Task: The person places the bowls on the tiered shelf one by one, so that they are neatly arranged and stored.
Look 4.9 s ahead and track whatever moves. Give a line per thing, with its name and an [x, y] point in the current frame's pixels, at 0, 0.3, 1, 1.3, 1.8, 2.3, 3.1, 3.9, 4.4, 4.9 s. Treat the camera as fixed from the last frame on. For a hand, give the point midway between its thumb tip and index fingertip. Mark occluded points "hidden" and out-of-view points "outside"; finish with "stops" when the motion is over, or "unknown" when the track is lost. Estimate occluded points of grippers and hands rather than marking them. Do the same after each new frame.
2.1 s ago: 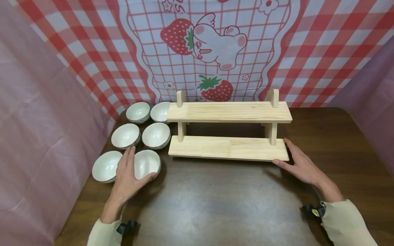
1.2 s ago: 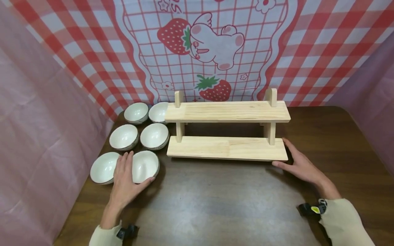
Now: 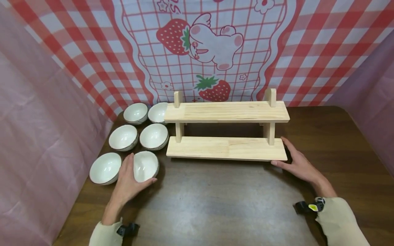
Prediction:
white ceramic bowl with dark blue pattern: [144, 167] [144, 167] [145, 167] [145, 167] [145, 166] [145, 167] [147, 162] [153, 155] [158, 150] [162, 144]
left hand: [148, 165] [148, 165] [148, 164] [148, 165] [148, 165] [148, 165] [149, 160] [155, 154] [161, 149] [165, 143]

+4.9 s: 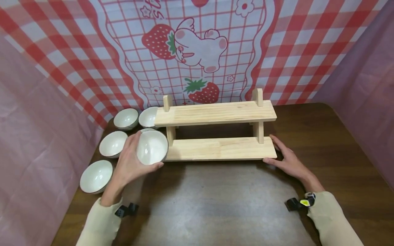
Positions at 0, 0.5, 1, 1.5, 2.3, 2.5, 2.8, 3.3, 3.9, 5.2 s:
white ceramic bowl with dark blue pattern: [152, 148] [155, 142] [158, 134] [163, 126] [173, 115] [176, 113] [180, 110] [187, 106] [198, 102] [224, 98]
left hand: [155, 147] [158, 140] [161, 132] [167, 125] [177, 113] [180, 111] [184, 109] [191, 105] [201, 101] [227, 98]

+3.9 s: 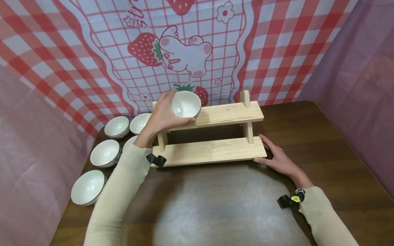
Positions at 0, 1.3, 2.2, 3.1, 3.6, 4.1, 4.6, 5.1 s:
white ceramic bowl with dark blue pattern: [186, 106] [211, 101] [235, 99] [240, 101] [241, 101] [242, 100] [241, 100] [238, 101]
left hand: [189, 105] [214, 101] [236, 99] [243, 101] [244, 100] [244, 99] [244, 97] [244, 95]

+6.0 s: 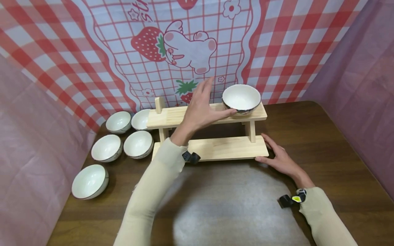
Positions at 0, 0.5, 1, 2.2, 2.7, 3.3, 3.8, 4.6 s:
left hand: [228, 94] [209, 100] [188, 109] [126, 136] [108, 147] [92, 156] [92, 162] [95, 169]

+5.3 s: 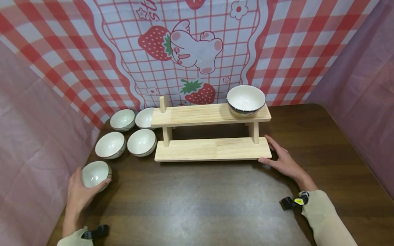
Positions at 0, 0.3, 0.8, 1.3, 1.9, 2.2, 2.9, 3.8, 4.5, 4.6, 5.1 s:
pale ceramic bowl with dark rim: [95, 177] [95, 177] [95, 177] [94, 177] [94, 176] [95, 174] [104, 165] [122, 152] [143, 138] [146, 136] [160, 128]
left hand: [98, 173] [99, 174] [99, 174] [98, 174] [98, 174] [99, 172] [109, 162] [129, 150] [149, 135] [151, 133] [164, 125]

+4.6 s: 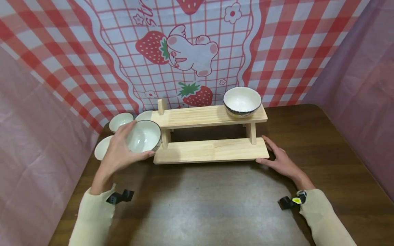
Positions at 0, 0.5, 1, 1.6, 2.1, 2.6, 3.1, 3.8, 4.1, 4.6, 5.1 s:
pale ceramic bowl with dark rim: [143, 137] [157, 130] [168, 121] [182, 114] [192, 110] [200, 107] [204, 106] stops
left hand: [149, 135] [162, 127] [173, 118] [186, 112] [196, 108] [203, 106] [208, 104] [210, 102] [210, 102] [209, 100] [201, 100]

